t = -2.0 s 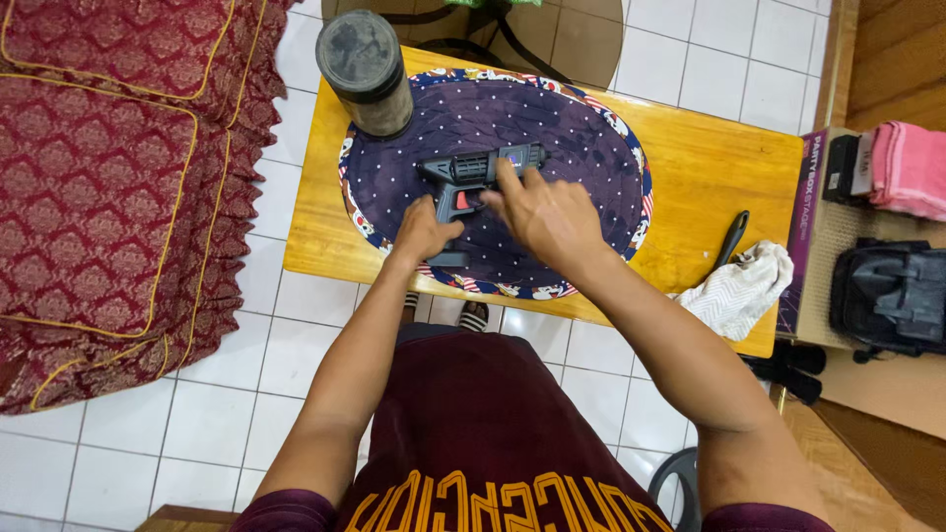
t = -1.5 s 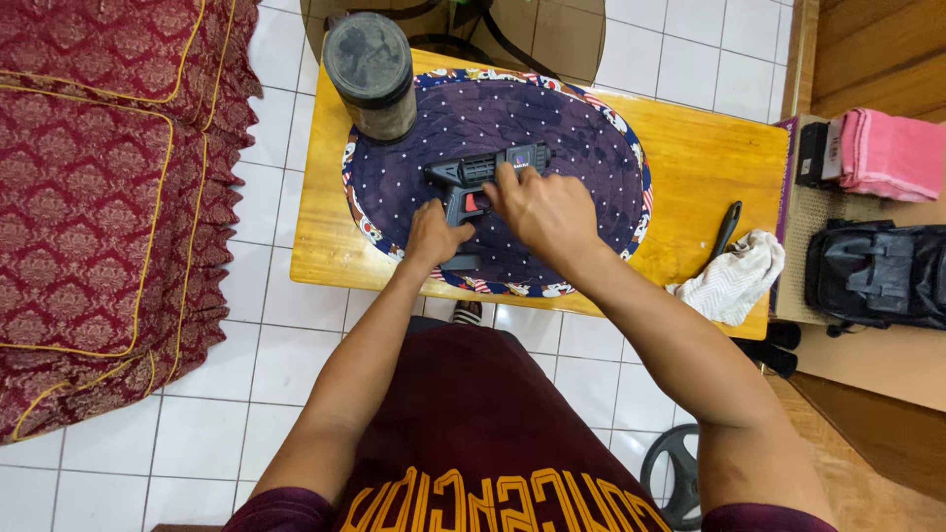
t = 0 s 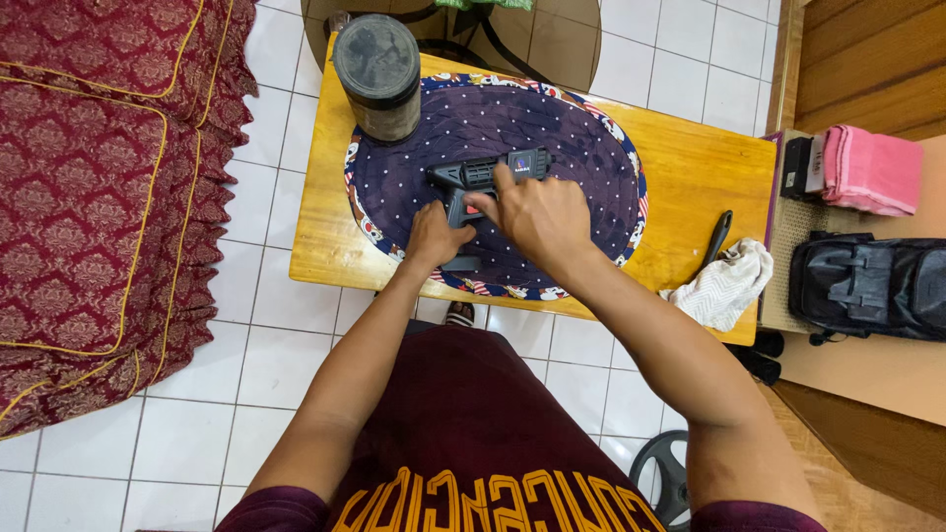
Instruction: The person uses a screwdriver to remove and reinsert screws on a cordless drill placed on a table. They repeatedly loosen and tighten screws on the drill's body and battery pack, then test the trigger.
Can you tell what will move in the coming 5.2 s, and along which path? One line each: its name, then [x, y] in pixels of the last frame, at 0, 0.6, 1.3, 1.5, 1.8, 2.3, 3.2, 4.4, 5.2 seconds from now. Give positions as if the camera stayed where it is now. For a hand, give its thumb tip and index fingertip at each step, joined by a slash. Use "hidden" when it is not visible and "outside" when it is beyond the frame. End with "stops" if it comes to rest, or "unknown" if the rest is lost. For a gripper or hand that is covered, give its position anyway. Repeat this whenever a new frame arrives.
left hand: [471, 230]/[444, 214] [473, 230]/[445, 213] [475, 233]/[446, 216] [475, 234]/[445, 215] [476, 236]/[448, 217] [477, 237]/[448, 220] [477, 236]/[450, 223] [416, 202]/[436, 226] [430, 195]/[441, 219]
right hand: [475, 205]/[506, 180] [482, 198]/[521, 196] [487, 200]/[512, 186] [497, 212]/[508, 182] [520, 207]/[509, 185] [509, 214]/[503, 185] [498, 208]/[524, 195] [498, 189]/[513, 175] [505, 183]/[522, 168]

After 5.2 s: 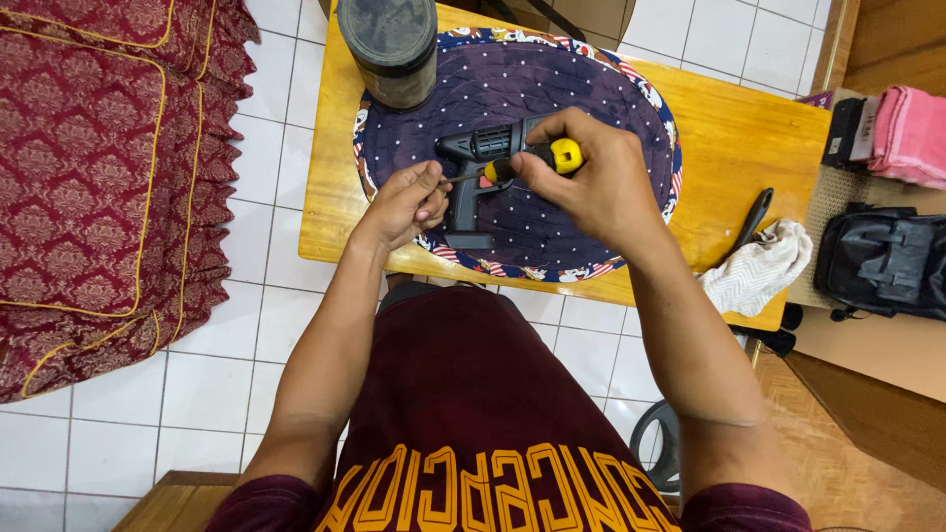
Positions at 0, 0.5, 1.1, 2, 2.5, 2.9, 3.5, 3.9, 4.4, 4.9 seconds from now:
black cordless drill with red trigger: [477, 149] [477, 149] [485, 151] [490, 150] [490, 150] [490, 147] [492, 147] [492, 153] [494, 160] [505, 160]
thick yellow and black screwdriver: [529, 161] [547, 158] [541, 191] [522, 197] [504, 203] hidden hidden hidden hidden [496, 233]
left hand: [433, 162]/[445, 188] [424, 158]/[448, 175] [474, 184]/[463, 196] [482, 187]/[462, 197] [481, 186]/[461, 195] [472, 187]/[463, 192] [475, 186]/[465, 192] [481, 188]/[466, 196] [480, 201]/[481, 203] [494, 203]/[481, 206]
right hand: [517, 163]/[537, 145] [538, 157]/[555, 143] [531, 193]/[548, 175] [507, 200]/[525, 180] [476, 208]/[497, 184] [482, 233]/[470, 195] [482, 225]/[454, 192] [466, 215]/[494, 197] [497, 259]/[469, 215] [508, 239]/[533, 234]

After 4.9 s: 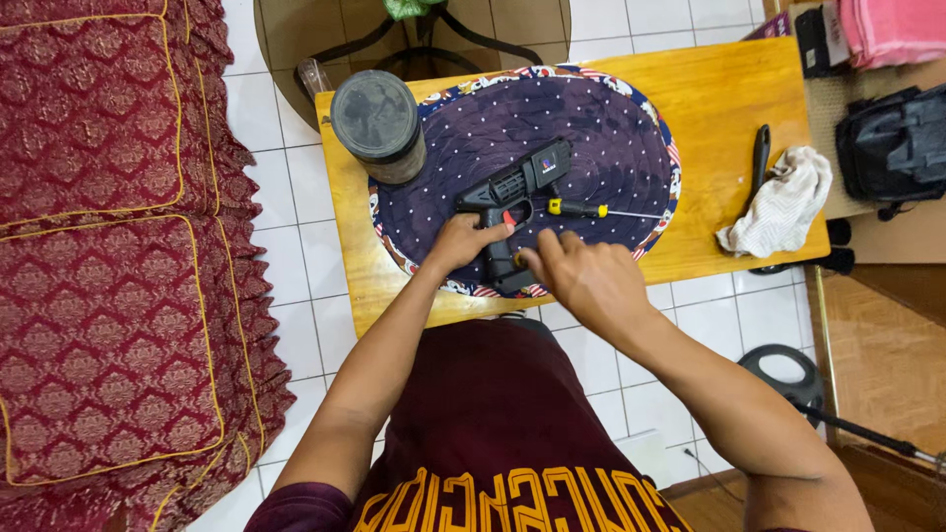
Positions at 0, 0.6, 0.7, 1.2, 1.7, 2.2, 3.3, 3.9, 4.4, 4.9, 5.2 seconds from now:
right hand: [532, 262]/[554, 249] [520, 272]/[539, 262] [520, 265]/[542, 254] [529, 278]/[518, 255] [539, 286]/[506, 266] [510, 276]/[525, 233] [532, 287]/[510, 268] [536, 284]/[512, 261] [512, 266]/[534, 244] [533, 280]/[520, 261] [509, 259]/[533, 249]

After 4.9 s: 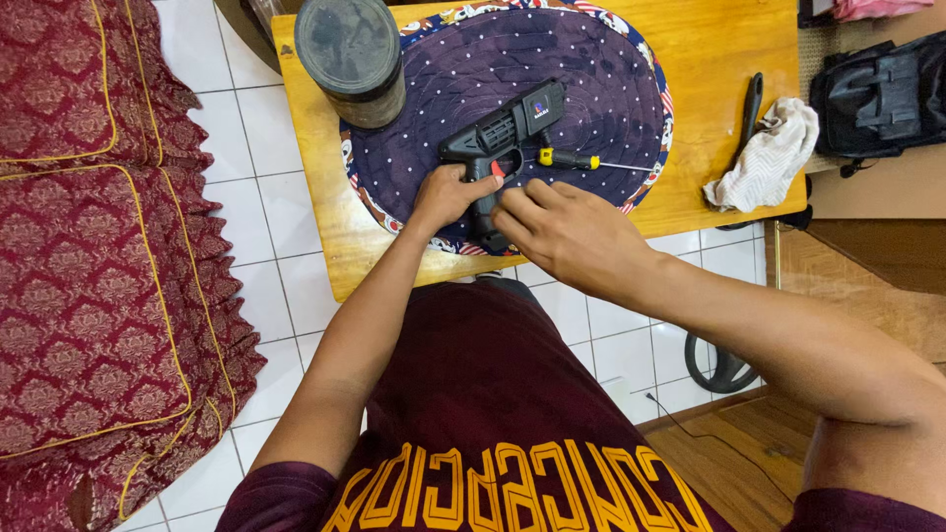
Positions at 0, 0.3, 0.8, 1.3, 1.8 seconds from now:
right hand: [527, 243]/[514, 222] [501, 220]/[527, 209] [533, 242]/[515, 222] [496, 215]/[538, 211] [534, 234]/[537, 226]

